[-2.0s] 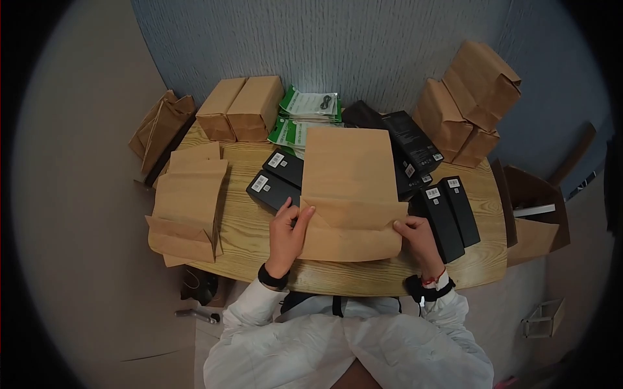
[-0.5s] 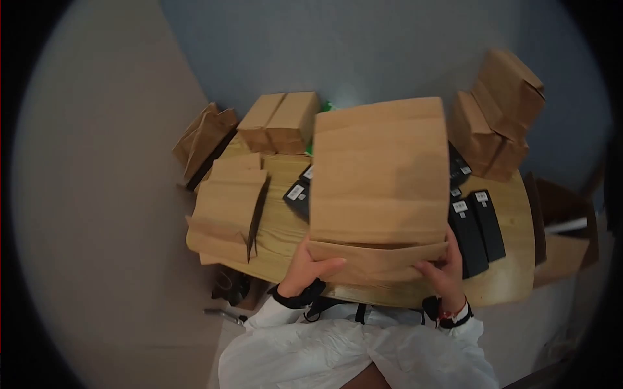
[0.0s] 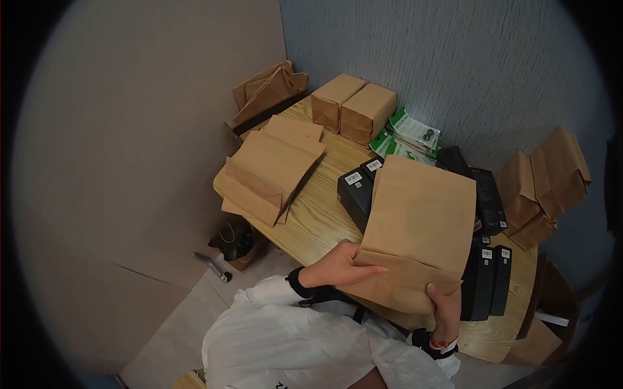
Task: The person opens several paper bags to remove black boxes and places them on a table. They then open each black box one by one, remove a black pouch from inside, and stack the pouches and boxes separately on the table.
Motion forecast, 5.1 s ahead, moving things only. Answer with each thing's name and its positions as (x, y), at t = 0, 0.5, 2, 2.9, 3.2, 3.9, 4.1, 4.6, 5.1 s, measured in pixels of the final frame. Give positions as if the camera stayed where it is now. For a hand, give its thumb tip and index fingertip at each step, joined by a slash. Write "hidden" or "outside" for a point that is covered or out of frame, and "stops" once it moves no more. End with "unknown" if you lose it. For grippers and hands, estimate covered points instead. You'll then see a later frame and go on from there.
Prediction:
brown paper bag: (417, 233) (244, 126) (284, 157) stops
brown paper bag: (368, 112) (368, 112) (368, 112) (378, 110) (377, 108) (408, 70) (409, 163) (439, 206) (428, 226)
left hand: (380, 272)/(387, 257) (220, 173)/(212, 145) (349, 104)/(330, 77) (373, 123)/(363, 97) (376, 97)/(357, 79) (332, 63)/(353, 68) (321, 166)/(348, 160) (372, 230)/(393, 215) (331, 269)/(355, 248)
right hand: (425, 290)/(434, 268) (431, 287)/(432, 266) (441, 294)/(440, 279) (451, 294)/(451, 281) (449, 297)/(449, 283) (466, 282)/(481, 240) (484, 255)/(481, 202) (426, 281)/(427, 273) (548, 218)/(515, 199)

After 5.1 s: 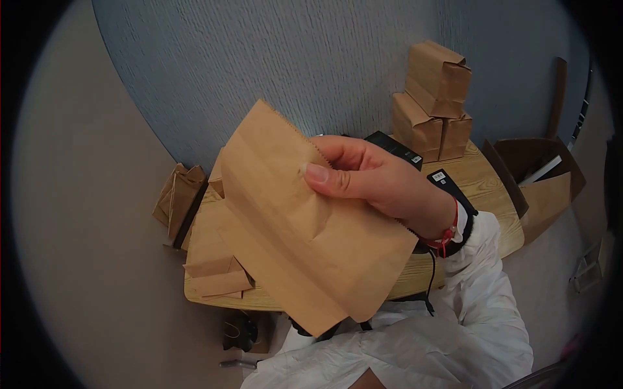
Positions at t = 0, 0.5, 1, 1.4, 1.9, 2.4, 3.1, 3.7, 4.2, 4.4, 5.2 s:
brown paper bag: (307, 224) (335, 251) (346, 253) (361, 246) (359, 242) (384, 250) (382, 267) (368, 224) (382, 207) (388, 203) (372, 173)
left hand: (292, 297)/(303, 272) (296, 310)/(293, 282) (336, 303)/(283, 252) (319, 296)/(280, 258) (340, 300)/(289, 232) (380, 291)/(376, 217) (339, 278)/(340, 296) (296, 213)/(299, 240) (313, 166)/(310, 195) (322, 164)/(315, 195) (262, 148)/(275, 147)
right hand: (307, 168)/(283, 178) (406, 219)/(403, 212) (411, 236)/(417, 215) (437, 218)/(439, 219) (411, 268)/(424, 208) (399, 235)/(414, 230) (391, 229)/(414, 238) (415, 174)/(425, 191) (429, 149)/(432, 166) (433, 147)/(438, 162) (454, 94)/(445, 113)

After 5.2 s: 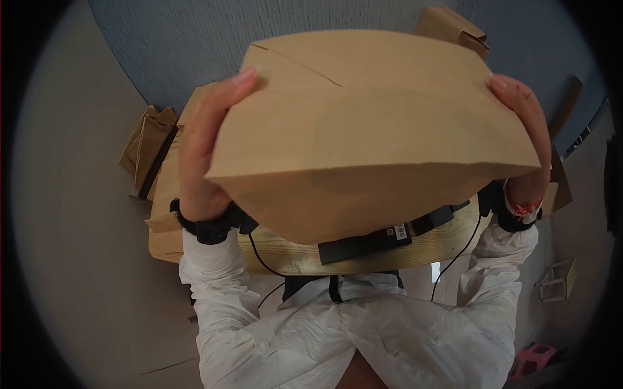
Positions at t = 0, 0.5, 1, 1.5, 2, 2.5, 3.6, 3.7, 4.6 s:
brown paper bag: (370, 141) (365, 172) (343, 197) (342, 200) (182, 174) (187, 194) (182, 188) stops
brown paper bag: (197, 100) (197, 100) (197, 100) (197, 100) (197, 100) (197, 100) (197, 100) (197, 100) (205, 63)
left hand: (223, 94)/(244, 94) (292, 233)/(293, 222) (311, 249)/(299, 223) (308, 234)/(298, 216) (156, 224)/(145, 207) (170, 221)/(163, 209) (203, 103)/(175, 97) (214, 110)/(186, 104) (182, 72)/(175, 75)
right hand: (497, 74)/(480, 92) (451, 195)/(465, 173) (392, 241)/(390, 225) (388, 228)/(404, 196) (410, 216)/(418, 188) (408, 219)/(415, 194) (415, 216)/(424, 189) (419, 214)/(429, 188) (423, 212)/(431, 191)

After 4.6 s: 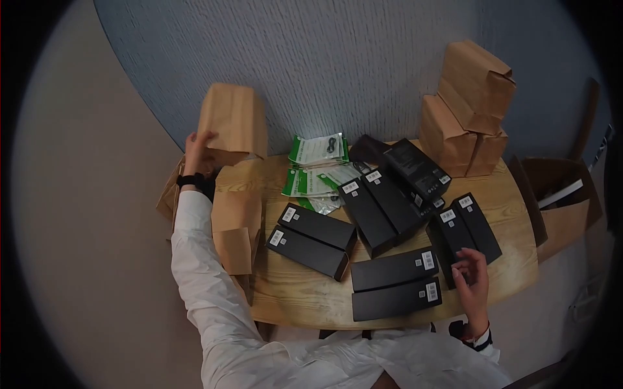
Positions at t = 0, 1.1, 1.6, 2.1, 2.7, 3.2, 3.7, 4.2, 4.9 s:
brown paper bag: (234, 122) (340, 256) (330, 258) (330, 258) (305, 239) (320, 240) (332, 149) (378, 150) (382, 195)
left hand: (211, 130)/(205, 130) (314, 314)/(303, 279) (314, 313)/(295, 276) (313, 313)/(285, 274) (300, 301)/(287, 274) (290, 305)/(317, 276) (253, 228)/(231, 167) (354, 189)/(338, 97) (324, 169)/(305, 188)
right hand: (454, 272)/(463, 250) (384, 285)/(368, 240) (349, 279)/(377, 269) (359, 269)/(375, 251) (243, 296)/(261, 282) (273, 164)/(270, 152) (449, 97)/(431, 95) (464, 85)/(448, 93) (415, 155)/(427, 160)

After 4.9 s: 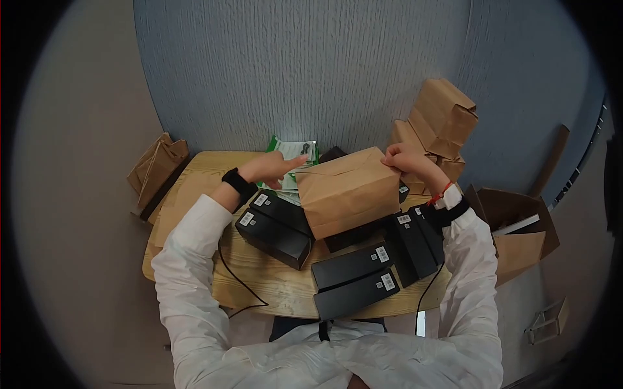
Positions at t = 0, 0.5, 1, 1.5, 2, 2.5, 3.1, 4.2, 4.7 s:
brown paper bag: (349, 192) (351, 187) (358, 154) (362, 156) (359, 163) (367, 137) (375, 136) (341, 196) (296, 184)
pair of black boxes: (358, 233) (359, 230) (347, 196) stops
left hand: (305, 158)/(283, 175) (305, 179)/(297, 193) (301, 99)/(294, 115) (306, 93)/(298, 106) (314, 89)/(310, 103) (298, 50)/(297, 68) (245, 129)/(245, 128) (302, 208)/(290, 204) (250, 195)/(243, 181)
right hand: (382, 160)/(392, 164) (378, 150)/(385, 155) (408, 109)/(415, 121) (413, 103)/(422, 111) (410, 98)/(420, 108) (434, 70)/(431, 83) (511, 134)/(509, 140) (383, 207)/(395, 202) (396, 208)/(412, 177)

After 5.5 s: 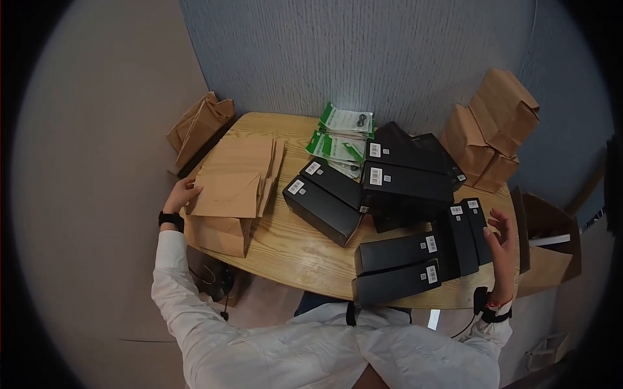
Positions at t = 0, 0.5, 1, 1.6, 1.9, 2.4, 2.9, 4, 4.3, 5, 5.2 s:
pair of black boxes: (462, 236) (465, 235) (466, 236) (465, 235) (466, 236) (488, 236) (486, 219) (487, 214) (486, 210) (485, 208) (485, 202)
left hand: (200, 187)/(199, 179) (207, 204)/(191, 183) (341, 275)/(341, 260) (345, 276)/(347, 266) (345, 274)/(346, 264) (348, 271)/(348, 265) (350, 271)/(345, 265) (352, 272)/(350, 271) stops
right hand: (487, 230)/(494, 210) (463, 257)/(494, 224) (455, 269)/(483, 238) (457, 261)/(489, 232) (466, 259)/(494, 230) (503, 250)/(503, 239) (506, 231)/(494, 230) (472, 238)/(509, 223) (471, 239)/(505, 221) (476, 238)/(503, 221) (478, 231)/(504, 214)

